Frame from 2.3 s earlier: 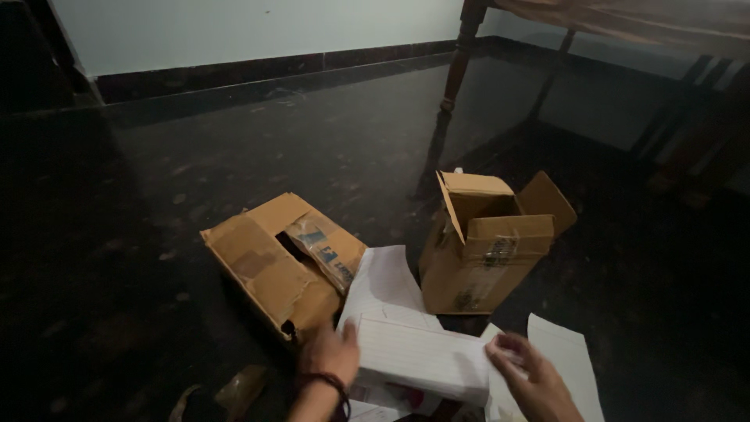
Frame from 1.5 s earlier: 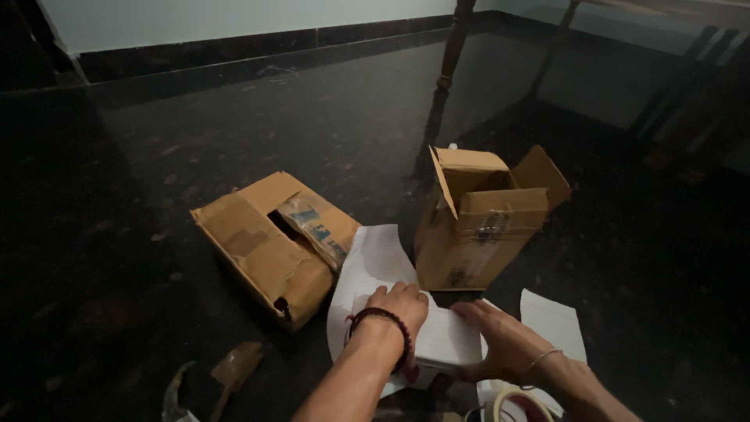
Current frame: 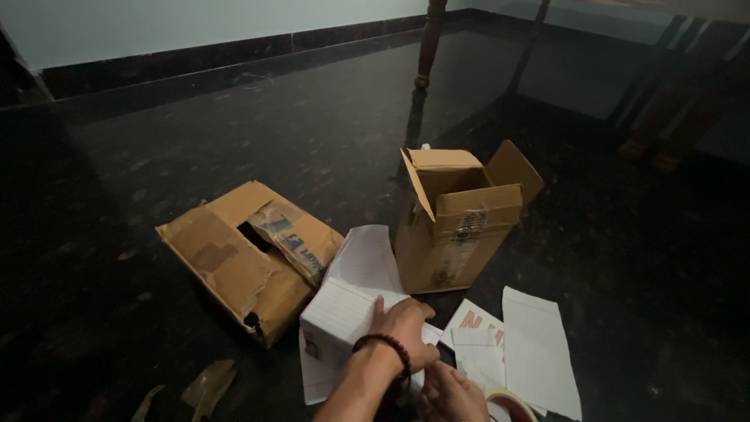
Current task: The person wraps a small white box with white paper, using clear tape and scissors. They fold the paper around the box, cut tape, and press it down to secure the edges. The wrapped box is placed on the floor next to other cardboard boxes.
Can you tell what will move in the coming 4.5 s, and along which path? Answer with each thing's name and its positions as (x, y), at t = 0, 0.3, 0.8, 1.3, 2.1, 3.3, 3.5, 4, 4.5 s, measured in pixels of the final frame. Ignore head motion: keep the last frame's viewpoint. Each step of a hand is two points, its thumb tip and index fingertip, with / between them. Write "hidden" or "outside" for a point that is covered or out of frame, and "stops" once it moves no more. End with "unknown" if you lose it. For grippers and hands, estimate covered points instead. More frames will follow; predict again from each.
small box wrapped in white lined paper: (357, 326) (355, 326) (355, 326) (394, 302) (393, 305) (394, 313) stops
left hand: (427, 350)/(426, 318) (427, 354)/(433, 310) (424, 358)/(440, 282) (399, 359)/(397, 344) (383, 359)/(374, 365) (373, 363)/(367, 362) (377, 364)/(369, 354) (376, 362)/(391, 342) (379, 361)/(391, 339)
right hand: (436, 361)/(427, 369) (445, 359)/(442, 349) (437, 356)/(419, 342) (428, 360)/(419, 350) (434, 357)/(420, 347) (432, 364)/(421, 357) (432, 363)/(420, 355) (435, 359)/(421, 347) (444, 361)/(447, 357)

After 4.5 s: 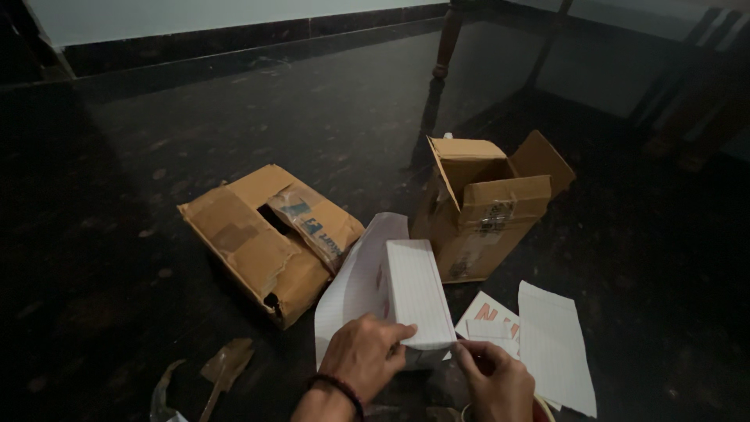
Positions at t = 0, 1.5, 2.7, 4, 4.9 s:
tape roll with red core: (533, 410) (533, 410) (533, 410) (532, 318) (450, 327)
left hand: (398, 349)/(411, 328) (404, 352)/(411, 333) (422, 346)/(414, 339) (573, 261)/(574, 218) (503, 268)/(498, 262)
right hand: (460, 352)/(463, 348) (460, 348)/(439, 331) (449, 344)/(451, 338) (702, 242)/(647, 144) (575, 240)/(555, 227)

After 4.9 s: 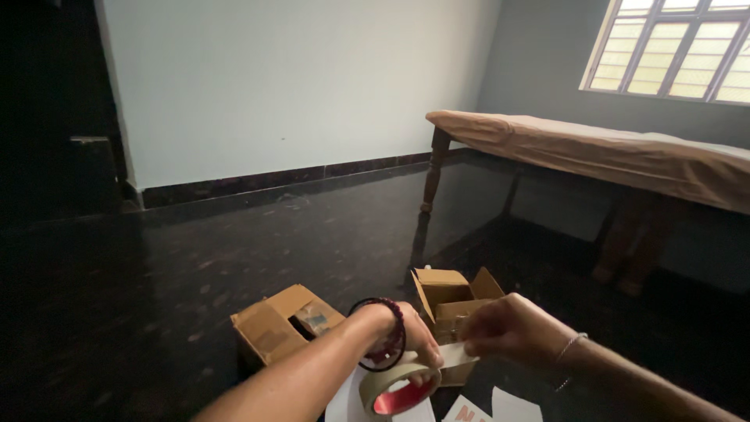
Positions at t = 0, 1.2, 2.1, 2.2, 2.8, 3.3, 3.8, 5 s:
small box wrapped in white lined paper: hidden outside outside outside outside outside outside (354, 380)
tape roll with red core: (398, 389) (392, 410) (413, 373) (414, 373) (413, 357) outside outside outside
left hand: (438, 366)/(440, 364) (442, 365)/(439, 358) (435, 320)/(441, 323) (434, 317)/(440, 320) (437, 297)/(439, 301) (420, 409)/(428, 399) outside outside
right hand: (468, 348)/(463, 341) (450, 361)/(452, 358) (444, 314)/(442, 318) (444, 312)/(441, 317) (443, 294)/(445, 299) (446, 358)/(441, 350) outside outside

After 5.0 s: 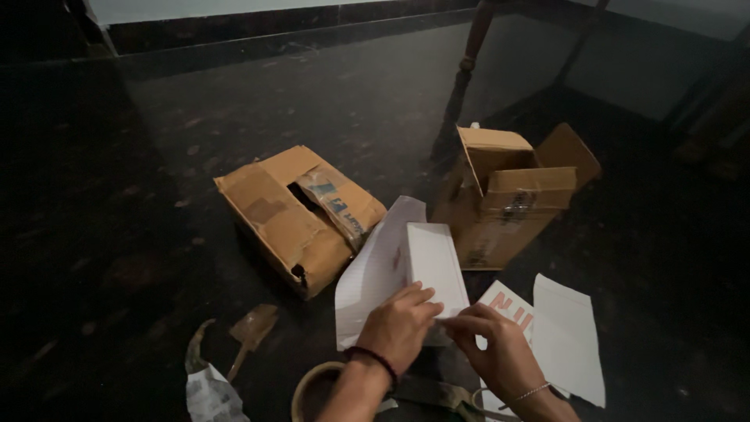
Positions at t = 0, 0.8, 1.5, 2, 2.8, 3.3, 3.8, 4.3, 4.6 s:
small box wrapped in white lined paper: (435, 279) (422, 274) (430, 277) (426, 297) (434, 275) (434, 271) (436, 272) (434, 267) (427, 276)
left hand: (427, 318)/(438, 309) (429, 322)/(439, 309) (431, 323)/(440, 311) (443, 331)/(441, 319) (445, 326)/(443, 314) (450, 325)/(442, 315) (456, 326)/(444, 314) (443, 314)/(439, 313) (416, 301)/(425, 300)
right hand: (451, 337)/(442, 321) (454, 351)/(446, 337) (458, 337)/(427, 324) (455, 329)/(433, 313) (447, 332)/(426, 324) (458, 337)/(423, 319) (456, 329)/(423, 312) (455, 333)/(433, 330) (480, 350)/(476, 361)

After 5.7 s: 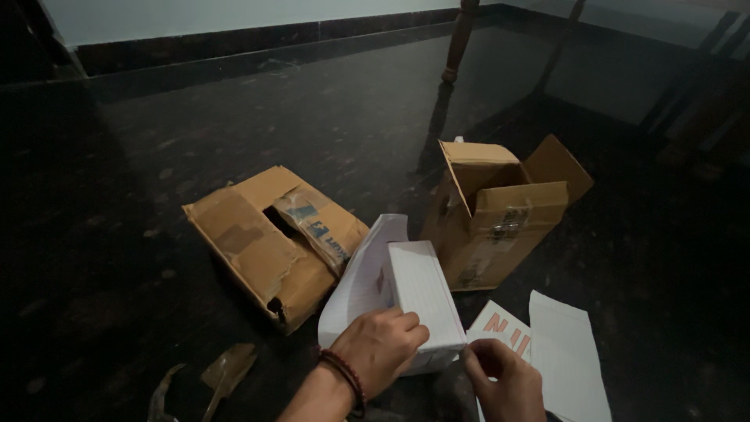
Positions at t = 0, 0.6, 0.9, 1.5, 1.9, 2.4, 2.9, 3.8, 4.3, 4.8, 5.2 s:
small box wrapped in white lined paper: (422, 304) (444, 304) (451, 309) stops
tape roll with red core: hidden hidden hidden hidden hidden (321, 410) (296, 416) outside outside outside (278, 414)
left hand: (408, 346)/(412, 344) (375, 302)/(397, 284) (408, 295)/(407, 272) (421, 335)/(414, 279) (420, 335)/(422, 261) outside/(351, 420) (362, 400)/(359, 401) (382, 394)/(371, 390) (379, 398)/(376, 393) (381, 391)/(379, 391) (381, 419)/(382, 417)
right hand: (469, 357)/(470, 354) (413, 357)/(417, 354) (389, 381)/(381, 369) (469, 335)/(454, 268) (470, 335)/(462, 278) (416, 413)/(388, 391) (383, 397)/(382, 390) (387, 393)/(380, 393) (391, 390)/(388, 398) (400, 382)/(394, 385) (424, 359)/(419, 358)

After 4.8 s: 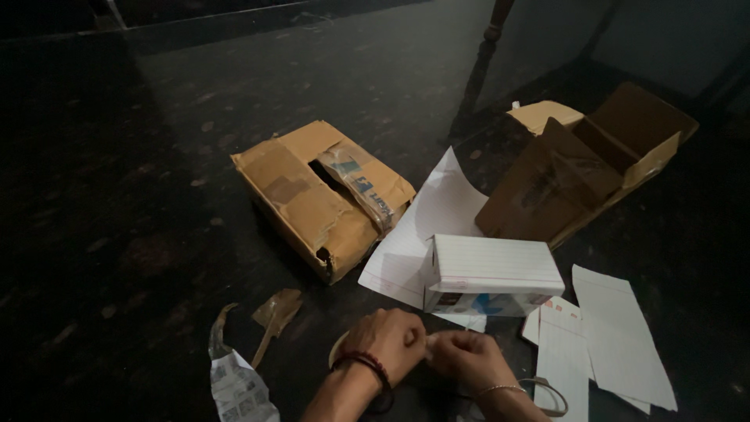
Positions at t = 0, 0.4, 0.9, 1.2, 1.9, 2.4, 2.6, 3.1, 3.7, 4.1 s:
tape roll with red core: (361, 358) (367, 341) (388, 334) stops
left hand: (424, 346)/(420, 345) (420, 372)/(421, 371) (418, 368)/(422, 349) (434, 376)/(440, 347) (446, 290)/(456, 241) (446, 292)/(453, 243) (448, 297)/(454, 245) (459, 306)/(463, 308) (455, 320)/(451, 316) (461, 304)/(459, 302)
right hand: (436, 341)/(428, 343) (461, 320)/(454, 320) (456, 328)/(454, 322) (460, 309)/(454, 316) (460, 307)/(453, 302) (457, 300)/(450, 301) (456, 307)/(451, 305) (468, 328)/(465, 321) (464, 335)/(460, 329) (469, 322)/(466, 314)

